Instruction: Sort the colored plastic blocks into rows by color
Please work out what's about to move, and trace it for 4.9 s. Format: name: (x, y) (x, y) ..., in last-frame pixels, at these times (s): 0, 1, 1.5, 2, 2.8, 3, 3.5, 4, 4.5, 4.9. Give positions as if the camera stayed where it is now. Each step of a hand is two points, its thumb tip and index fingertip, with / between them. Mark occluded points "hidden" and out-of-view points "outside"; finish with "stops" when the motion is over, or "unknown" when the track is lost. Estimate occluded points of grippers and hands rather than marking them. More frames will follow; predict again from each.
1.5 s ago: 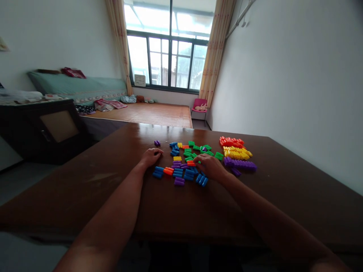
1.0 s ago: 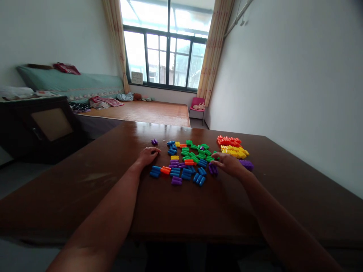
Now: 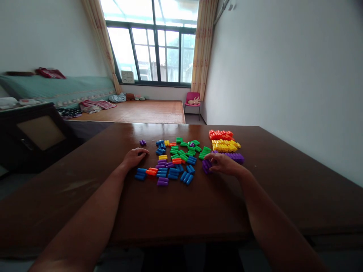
purple plastic block: (206, 165) (206, 168) (209, 169) (217, 164) stops
purple plastic block: (162, 164) (162, 164) (162, 164) (162, 164) (159, 160) (158, 159) (156, 156) (168, 161) (220, 143) (233, 163)
left hand: (146, 154)/(148, 154) (146, 154)/(148, 153) (146, 154)/(149, 153) (147, 154)/(150, 154) (162, 169)/(166, 164) (163, 163)/(165, 159) (155, 158)/(157, 153) (166, 166)/(167, 160) (156, 153)/(155, 153) (155, 154)/(154, 153)
right hand: (212, 169)/(205, 161) (203, 172)/(201, 164) (211, 169)/(209, 162) (221, 169)/(214, 163) (178, 189)/(170, 185) (177, 173)/(170, 173) (165, 174)/(161, 176) (170, 163)/(168, 157) (222, 142)/(223, 138) (232, 163)/(235, 161)

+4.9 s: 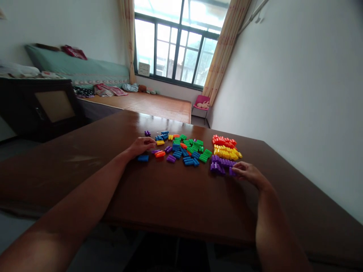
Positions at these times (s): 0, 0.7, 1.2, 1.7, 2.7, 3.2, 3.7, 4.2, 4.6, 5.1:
purple plastic block: (171, 159) (171, 159) (171, 159) (171, 159) (180, 163) (239, 175) (235, 175) stops
purple plastic block: (168, 150) (168, 150) (168, 150) (168, 150) (168, 150) (168, 150) (168, 150) (168, 150) (185, 149) (212, 149)
orange plastic block: (160, 154) (159, 156) (155, 145) (152, 150) stops
left hand: (157, 145)/(157, 145) (162, 163)/(166, 156) (160, 149)/(162, 144) (156, 144)/(158, 143) unknown
right hand: (231, 170)/(234, 169) (226, 159)/(226, 162) (177, 153)/(177, 154) (176, 153)/(174, 151) (182, 169)/(177, 162) (238, 179)/(237, 173) (238, 171)/(240, 167) (176, 159)/(168, 153) (167, 152)/(163, 153) (212, 153)/(213, 149)

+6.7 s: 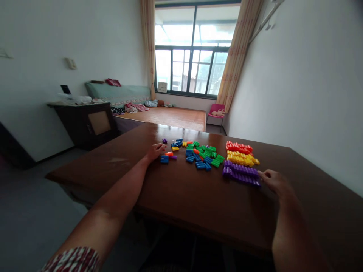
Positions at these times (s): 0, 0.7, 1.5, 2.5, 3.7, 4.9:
purple plastic block: (164, 141) hidden hidden (240, 161) hidden hidden
yellow plastic block: (175, 149) (175, 149) (175, 149) (175, 149) hidden (205, 166)
left hand: (165, 146)/(167, 148) (169, 141)/(169, 139) (188, 150)/(189, 148) (202, 163)/(203, 164) (187, 153)/(190, 153) (202, 169)/(206, 163)
right hand: (255, 171)/(261, 178) (221, 169)/(224, 174) (220, 170)/(222, 173) (239, 165)/(241, 162) (228, 167)/(229, 168) (214, 170)/(213, 168)

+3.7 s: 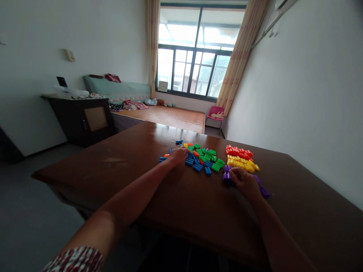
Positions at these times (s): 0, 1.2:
left hand: (188, 156)/(191, 156) (204, 175)/(208, 168)
right hand: (230, 173)/(231, 174) (216, 176)/(214, 174)

